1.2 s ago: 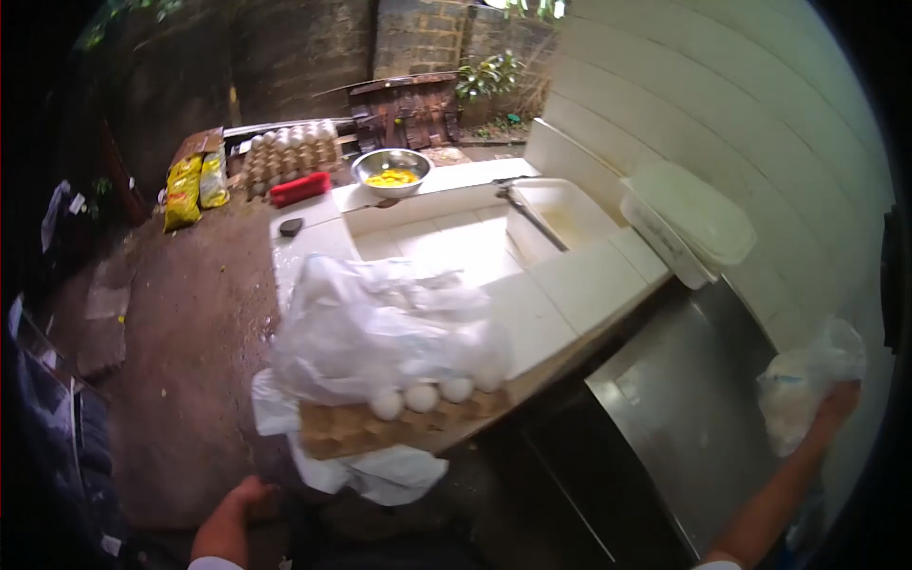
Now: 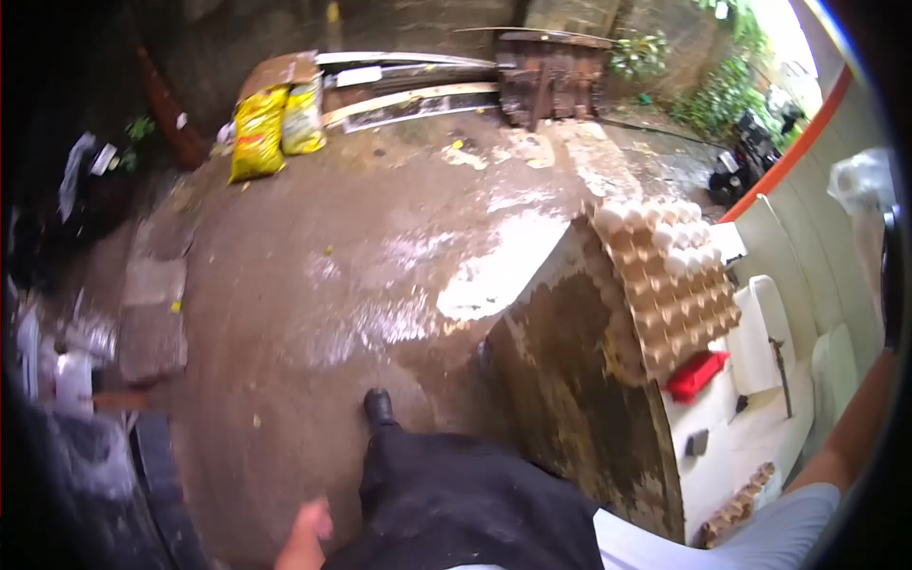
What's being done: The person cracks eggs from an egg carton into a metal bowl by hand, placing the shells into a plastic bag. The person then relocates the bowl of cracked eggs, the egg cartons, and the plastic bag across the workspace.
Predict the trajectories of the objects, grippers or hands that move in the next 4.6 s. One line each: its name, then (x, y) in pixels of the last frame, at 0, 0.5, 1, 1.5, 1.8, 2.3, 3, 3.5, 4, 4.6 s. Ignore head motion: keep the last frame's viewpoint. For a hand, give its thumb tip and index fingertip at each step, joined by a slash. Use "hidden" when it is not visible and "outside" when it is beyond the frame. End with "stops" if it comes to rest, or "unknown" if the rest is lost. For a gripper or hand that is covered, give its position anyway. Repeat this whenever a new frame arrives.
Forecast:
clear plastic bag of eggshells: (864, 199) (830, 128) (767, 108) (751, 139) (743, 161) (730, 220) (727, 233) stops
left hand: (324, 496)/(326, 507) (313, 211)/(311, 215) (435, 183)/(432, 186) (631, 126)/(631, 134) (712, 135)/(715, 155) (725, 216)/(731, 225) (735, 218)/(736, 221) (734, 220)/(732, 223) (738, 227)/(735, 239) (727, 183)/(724, 220)

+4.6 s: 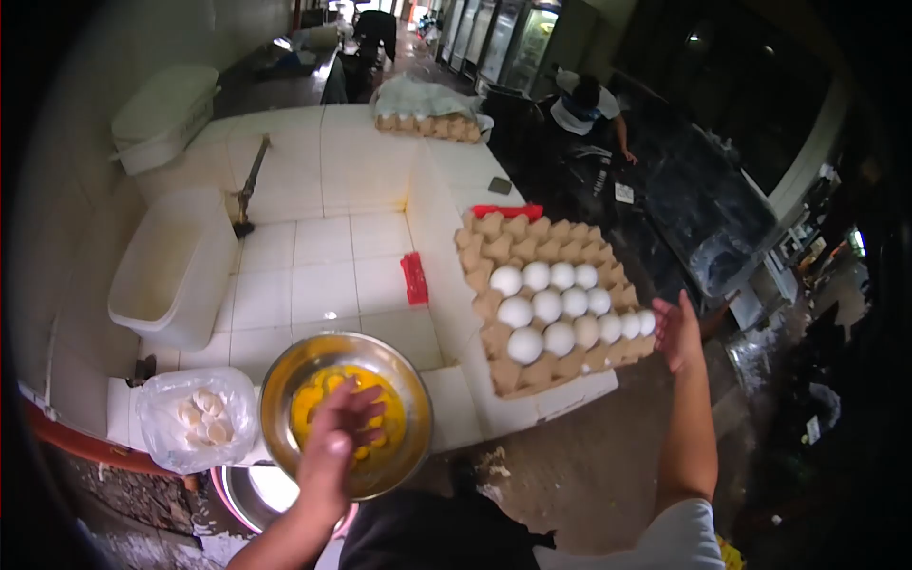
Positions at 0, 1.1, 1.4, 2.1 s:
cardboard egg tray partly filled with white eggs: (553, 302) (573, 284) (563, 265) (598, 249)
left hand: (335, 434)/(350, 377) (501, 339)/(491, 325) (484, 302)/(481, 295) (619, 300)/(628, 262)
right hand: (684, 287)/(654, 301) (631, 283)/(607, 282) (614, 262)/(591, 261) (634, 284)/(628, 253)

